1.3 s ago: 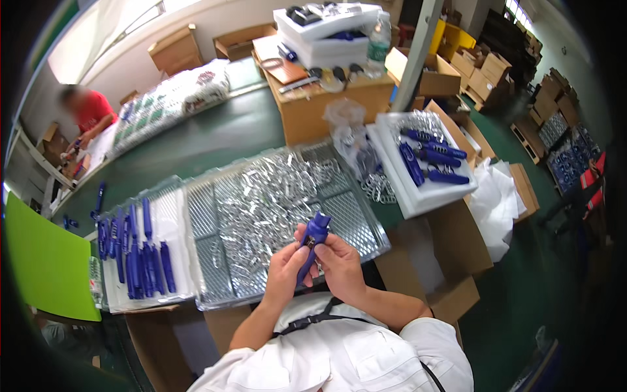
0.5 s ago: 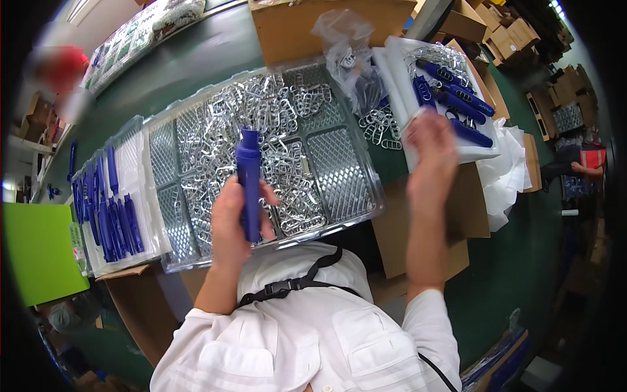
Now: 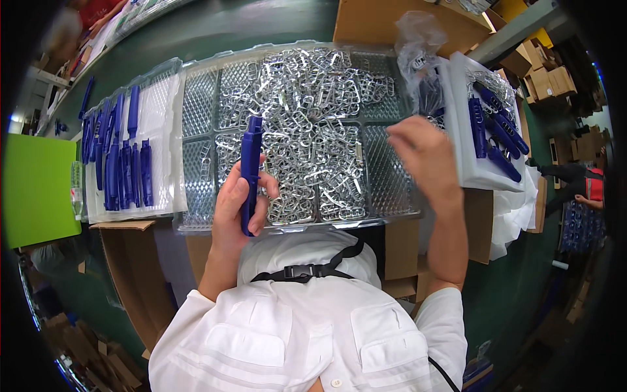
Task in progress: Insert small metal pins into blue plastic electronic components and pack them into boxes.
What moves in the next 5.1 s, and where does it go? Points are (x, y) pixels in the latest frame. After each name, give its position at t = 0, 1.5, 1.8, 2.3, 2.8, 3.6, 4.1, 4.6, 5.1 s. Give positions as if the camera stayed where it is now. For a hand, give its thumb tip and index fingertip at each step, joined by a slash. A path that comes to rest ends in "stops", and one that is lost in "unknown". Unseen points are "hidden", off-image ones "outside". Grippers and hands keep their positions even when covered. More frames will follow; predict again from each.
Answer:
blue plastic housing: (252, 176) (311, 173) (325, 196) (336, 201) (337, 200) (337, 200) (327, 209) (240, 24) (144, 53)
silver oval insert: hidden (336, 207) (339, 212) (324, 213) (324, 211) (326, 212) (327, 213) (237, 17) hidden
left hand: (235, 176)/(262, 155) (319, 220)/(311, 172) (311, 222)/(324, 186) (320, 228)/(338, 206) (321, 227)/(334, 215) (324, 216)/(325, 216) (304, 239)/(298, 194) (227, 41)/(216, 27) (78, 208)/(84, 197)
right hand: (396, 139)/(395, 130) (347, 206)/(345, 183) (354, 208)/(356, 199) (341, 200)/(342, 192) (340, 196)/(347, 179) (337, 200)/(346, 183) (360, 198)/(362, 185) (368, 192)/(370, 179) (344, 198)/(339, 182)

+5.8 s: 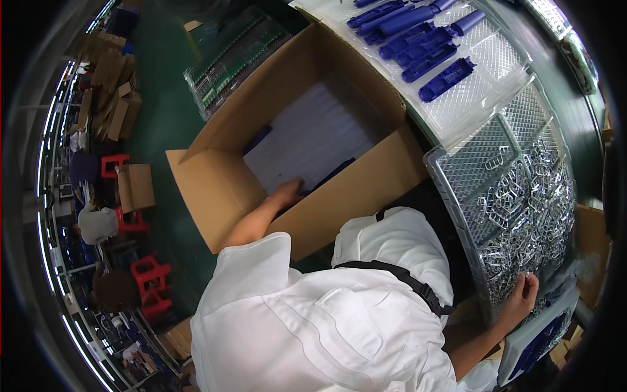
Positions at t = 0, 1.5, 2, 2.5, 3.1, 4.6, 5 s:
blue plastic housing: hidden (488, 263) (497, 258) (499, 273) (506, 296) (502, 295) (500, 310)
silver oval insert: hidden (508, 290) (509, 282) (520, 298) (510, 300) hidden (501, 312)
left hand: (305, 197)/(301, 184) (499, 242)/(501, 254) (502, 252)/(506, 244) (496, 265)/(500, 270) (487, 290)/(499, 289) (494, 291)/(491, 285) (484, 310)/(515, 296)
right hand: (523, 277)/(526, 275) (513, 292)/(517, 283) (506, 288)/(514, 276) (523, 303)/(531, 300) (517, 305)/(524, 305) (505, 298)/(521, 305) (501, 319)/(517, 329)

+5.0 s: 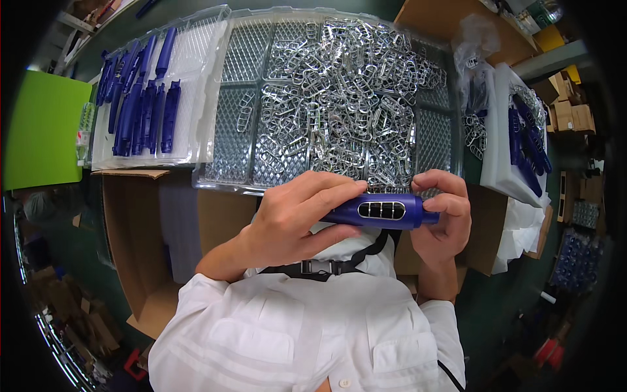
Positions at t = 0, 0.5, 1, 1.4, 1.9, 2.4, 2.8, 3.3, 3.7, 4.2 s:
blue plastic housing: (374, 211) (375, 195) (374, 174) outside hidden hidden hidden hidden hidden hidden
blue plastic housing: hidden hidden hidden hidden hidden (175, 254) (171, 257) (180, 248) (196, 240) (167, 240)
silver oval insert: (381, 210) (384, 196) (388, 171) outside hidden hidden hidden hidden hidden hidden
left hand: (354, 230)/(363, 185) (356, 216)/(362, 174) (359, 197)/(374, 170) outside (71, 155)/(80, 147) (172, 264)/(171, 263) (178, 257)/(171, 261) (183, 260)/(179, 249) (194, 242)/(188, 241) (165, 231)/(164, 229)
right hand: (407, 206)/(430, 199) (410, 185)/(429, 177) (421, 176)/(438, 157) (425, 178)/(437, 165) (397, 174)/(394, 154) (394, 142)/(391, 132) (380, 147)/(381, 123) (363, 140)/(361, 128) (372, 135)/(366, 123) (395, 138)/(393, 134)

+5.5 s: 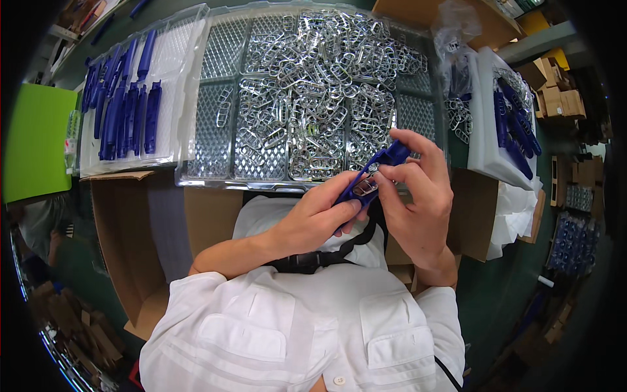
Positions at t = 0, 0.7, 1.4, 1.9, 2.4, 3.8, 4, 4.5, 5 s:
blue plastic housing: (368, 179) (372, 180) (365, 174) (368, 206) (381, 195) outside stops
silver oval insert: (367, 183) (375, 176) (364, 174) (378, 198) (392, 194) hidden hidden hidden hidden
white foam sheet: (170, 225) (170, 225) (170, 225) (170, 225) (170, 225) (170, 225) (170, 225) (181, 220) (131, 247)
left hand: (359, 203)/(371, 187) (363, 188)/(359, 200) (349, 198)/(362, 175) (340, 228)/(355, 182) (355, 223)/(377, 186) (93, 15)/(105, 5) (80, 179)/(85, 172) (211, 253)/(198, 240) (128, 276)/(121, 270)
right hand: (386, 174)/(390, 170) (374, 177)/(390, 154) (378, 158)/(389, 133) (403, 189)/(409, 163) (413, 176)/(419, 152) (407, 158)/(409, 128) (391, 156)/(385, 131) (360, 155)/(351, 137) (361, 158)/(350, 134)

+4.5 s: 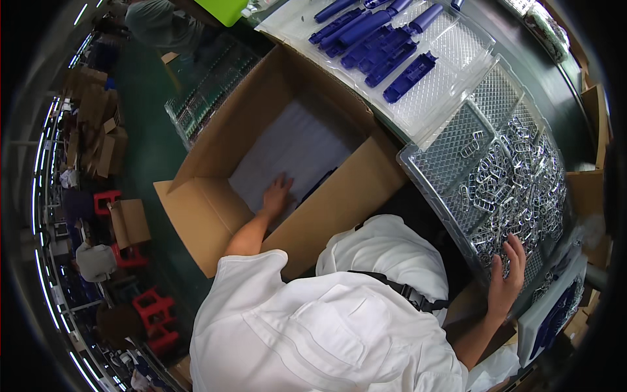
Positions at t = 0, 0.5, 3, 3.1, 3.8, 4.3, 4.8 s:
blue plastic housing: hidden hidden hidden hidden hidden (280, 163) (502, 280)
silver oval insert: hidden hidden hidden hidden hidden (524, 265) (527, 288)
white foam sheet: (294, 152) (259, 142) hidden hidden hidden hidden hidden
left hand: (288, 198)/(288, 178) (212, 157)/(208, 144) (282, 169)/(281, 163) (287, 163)/(286, 157) (330, 136)/(318, 126) (267, 143)/(281, 140) (501, 275)/(503, 273)
right hand: (500, 257)/(508, 243) (506, 263)/(517, 246) (505, 261)/(510, 253) (504, 255)/(509, 249) (521, 248)/(524, 237) (530, 266)/(531, 260) (534, 291)/(541, 286)

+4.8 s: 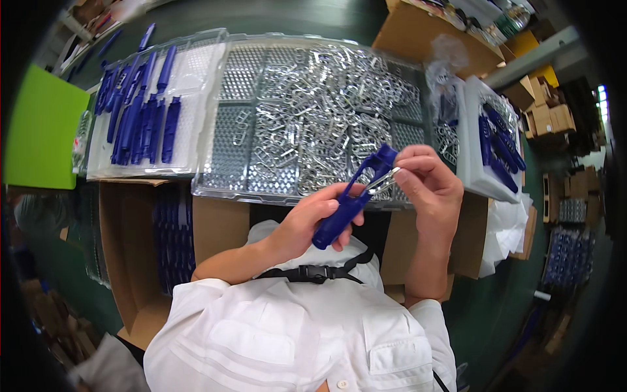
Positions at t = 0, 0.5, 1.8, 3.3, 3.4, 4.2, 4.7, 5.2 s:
blue plastic housing: (354, 197) (365, 212) (369, 193) (370, 222) (366, 216) (245, 0) stops
silver oval insert: (383, 180) (382, 201) (376, 194) (393, 215) (389, 210) hidden hidden hidden
left hand: (334, 200)/(359, 188) (357, 215)/(379, 199) (373, 200)/(365, 207) (355, 233)/(371, 192) (354, 231)/(369, 191) (146, 34)/(163, 23) (170, 249)/(168, 247) (200, 202)/(190, 199)
right hand: (396, 174)/(400, 162) (399, 195)/(403, 189) (383, 187)/(401, 177) (381, 212)/(397, 181) (379, 206)/(394, 178) (391, 169)/(391, 158) (380, 151)/(379, 142) (398, 156)/(397, 152)

